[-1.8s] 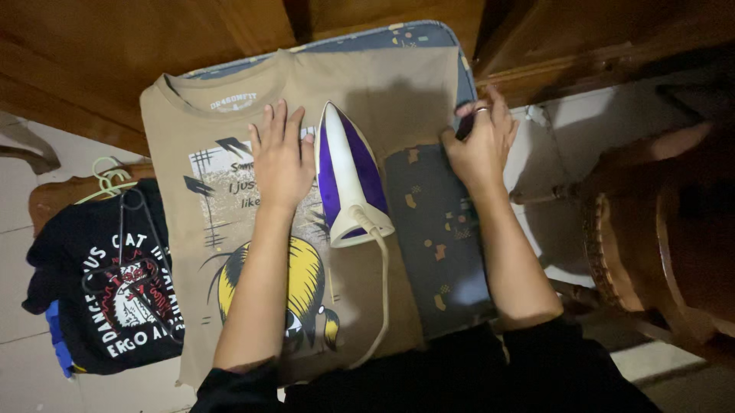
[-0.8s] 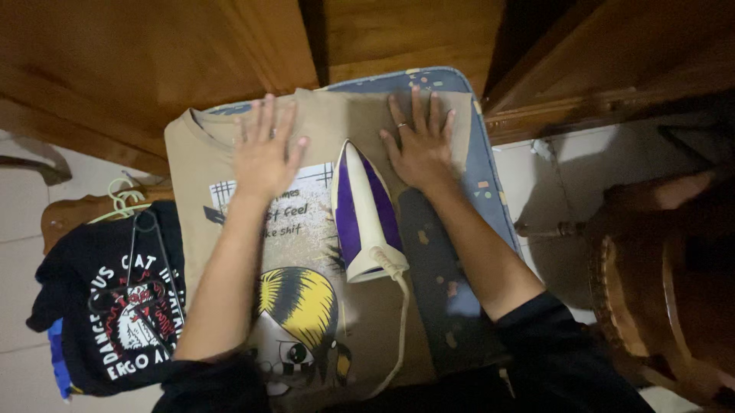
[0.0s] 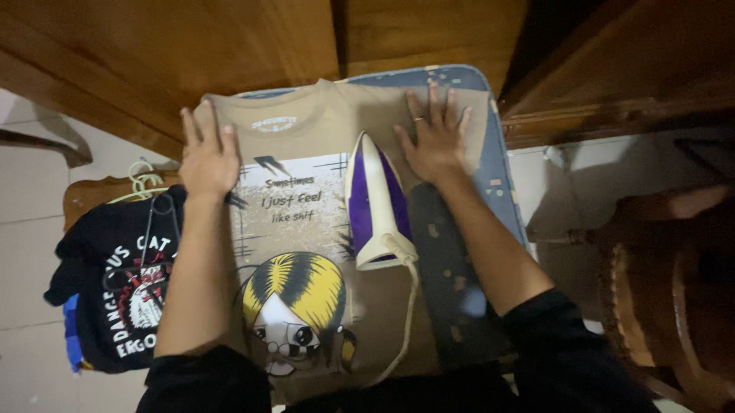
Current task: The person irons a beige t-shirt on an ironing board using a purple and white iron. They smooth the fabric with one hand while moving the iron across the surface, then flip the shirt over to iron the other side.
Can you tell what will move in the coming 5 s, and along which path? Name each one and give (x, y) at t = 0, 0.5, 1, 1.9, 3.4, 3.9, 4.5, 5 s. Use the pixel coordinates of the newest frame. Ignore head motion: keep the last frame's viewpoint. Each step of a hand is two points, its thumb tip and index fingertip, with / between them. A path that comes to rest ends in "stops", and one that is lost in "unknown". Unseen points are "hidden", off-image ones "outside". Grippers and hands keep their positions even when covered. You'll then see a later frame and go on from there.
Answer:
purple and white iron: (377, 204) (377, 204) (374, 196) (433, 146) (479, 156) (472, 152) (430, 154) (433, 152)
left hand: (229, 127)/(205, 100) (348, 189)/(339, 160) (359, 200)/(354, 175) (394, 137)/(394, 99) (402, 145)/(397, 101) (402, 144)/(397, 99) (386, 133)/(388, 95) (394, 139)/(393, 98)
right hand: (396, 130)/(411, 91) (404, 146)/(407, 106) (366, 240)/(392, 187) (443, 180)/(465, 132) (481, 178)/(512, 132) (471, 175)/(507, 129) (436, 187)/(460, 139) (436, 178)/(463, 130)

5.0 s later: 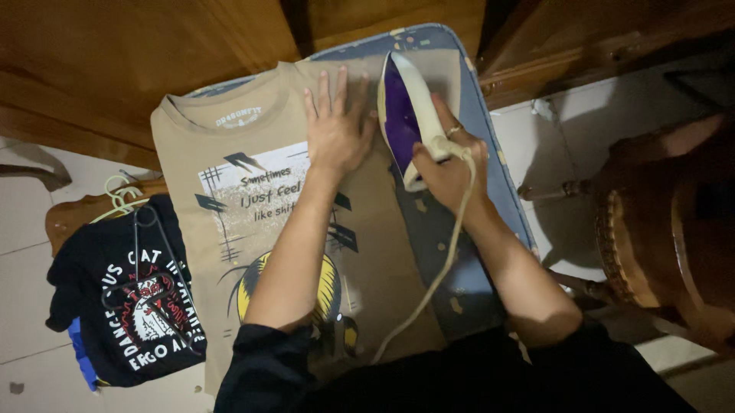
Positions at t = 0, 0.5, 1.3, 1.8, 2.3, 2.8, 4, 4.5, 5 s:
purple and white iron: (410, 119) (432, 121) (454, 97) (451, 90) (435, 99) (408, 110) (424, 104) (424, 104) (424, 111)
right hand: (417, 146)/(436, 90) (435, 145)/(456, 88) (458, 118)/(484, 71) (456, 111)/(482, 62) (446, 132)/(467, 76) (417, 137)/(433, 82) (431, 132)/(457, 75) (426, 123)/(448, 71) (430, 135)/(452, 77)

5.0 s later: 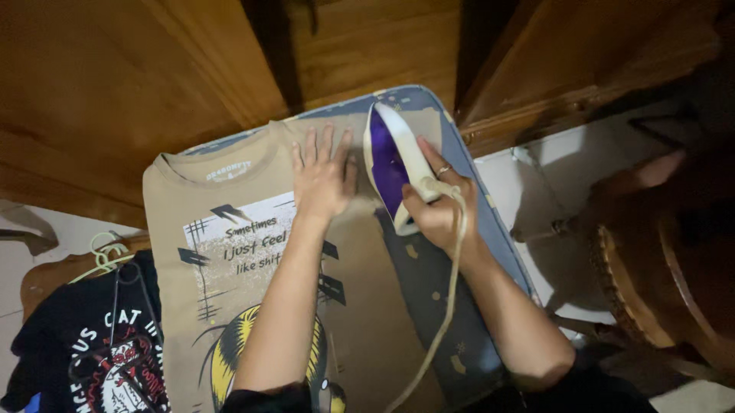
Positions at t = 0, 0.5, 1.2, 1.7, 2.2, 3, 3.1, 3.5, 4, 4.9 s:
purple and white iron: (399, 165) (393, 165) (412, 151) (429, 152) (421, 153) (387, 158) (394, 168) (407, 163) (427, 164) (386, 169)
right hand: (405, 186)/(421, 135) (405, 190)/(418, 141) (415, 174)/(436, 129) (434, 167)/(457, 124) (430, 181)/(451, 132) (392, 181)/(408, 135) (402, 191)/(417, 143) (415, 187)/(435, 142) (438, 182)/(458, 138) (404, 199)/(416, 151)

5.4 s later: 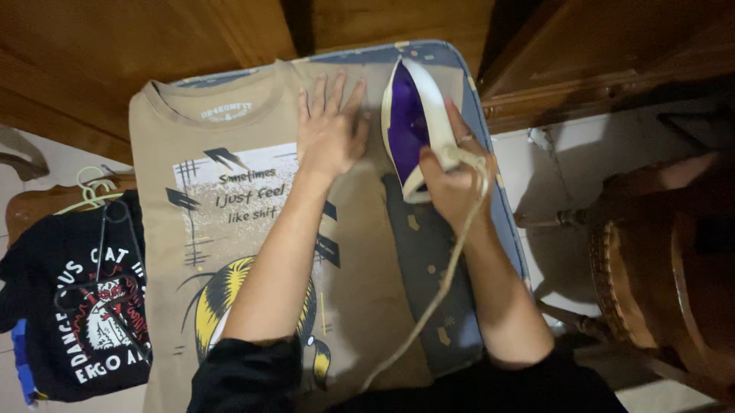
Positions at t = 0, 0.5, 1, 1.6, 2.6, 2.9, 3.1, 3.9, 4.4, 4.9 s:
purple and white iron: (417, 127) (442, 117) (457, 115) (417, 119) (419, 116) (433, 106) (438, 118) (435, 108) (434, 109) (411, 108)
left hand: (366, 121)/(360, 81) (366, 122)/(358, 83) (366, 124)/(358, 84) (447, 166)/(412, 92) (434, 162)/(416, 97) (451, 141)/(433, 74) (454, 151)/(441, 90) (452, 143)/(437, 80) (449, 144)/(433, 82) (430, 145)/(410, 78)
right hand: (430, 150)/(453, 99) (447, 141)/(473, 94) (462, 135)/(492, 91) (450, 123)/(429, 110) (447, 128)/(445, 101) (448, 132)/(447, 98) (449, 123)/(449, 104) (449, 127)/(452, 107) (450, 124)/(448, 99) (448, 125)/(446, 103)

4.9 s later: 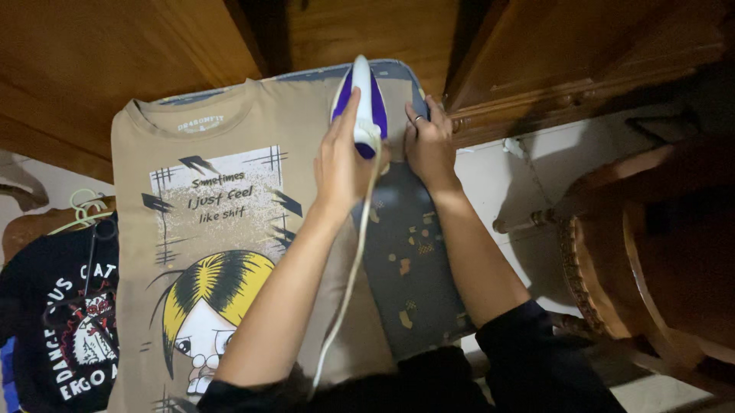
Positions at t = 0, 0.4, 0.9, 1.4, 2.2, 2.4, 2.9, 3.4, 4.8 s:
purple and white iron: (359, 114) (357, 120) (346, 127) (363, 119) (385, 109) (388, 107) (391, 109) (380, 124) (352, 112)
left hand: (382, 149)/(354, 85) (375, 158)/(347, 95) (370, 155)/(339, 103) (384, 149)/(359, 93) (408, 133)/(387, 77) (410, 137)/(392, 81) (416, 136)/(396, 78) (399, 162)/(378, 99) (380, 144)/(348, 85)
right hand: (411, 128)/(408, 107) (411, 128)/(408, 107) (393, 140)/(394, 111) (400, 134)/(402, 109) (416, 128)/(414, 114) (415, 128)/(414, 110) (417, 127)/(417, 112) (418, 126)/(418, 113) (401, 130)/(399, 110)

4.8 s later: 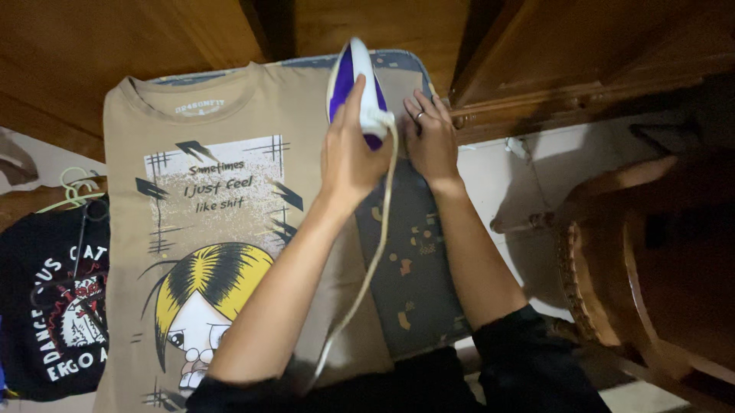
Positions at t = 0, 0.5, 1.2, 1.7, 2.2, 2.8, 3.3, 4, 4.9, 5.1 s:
purple and white iron: (358, 100) (350, 105) (295, 129) (295, 129) (295, 129) (295, 129) (295, 129) (295, 129) (284, 117) (291, 136)
beige printed t-shirt: (250, 217) (250, 217) (250, 217) (250, 217) (250, 217) (248, 224) (239, 227) (245, 239) (235, 236) (235, 236)
left hand: (388, 134)/(356, 71) (372, 136)/(336, 71) (233, 234)/(198, 196) (236, 255)/(192, 212) (161, 277)/(131, 249) (105, 317)/(101, 304) (108, 340)/(99, 324) (92, 357)/(67, 367) (311, 156)/(264, 98) (311, 174)/(271, 111)
right hand: (408, 120)/(406, 99) (401, 117)/(406, 101) (320, 184)/(336, 138) (311, 206)/(335, 151) (318, 205)/(334, 168) (349, 245)/(356, 244) (380, 274)/(385, 266) (385, 314)/(386, 289) (334, 126)/(329, 104) (333, 122)/(331, 99)

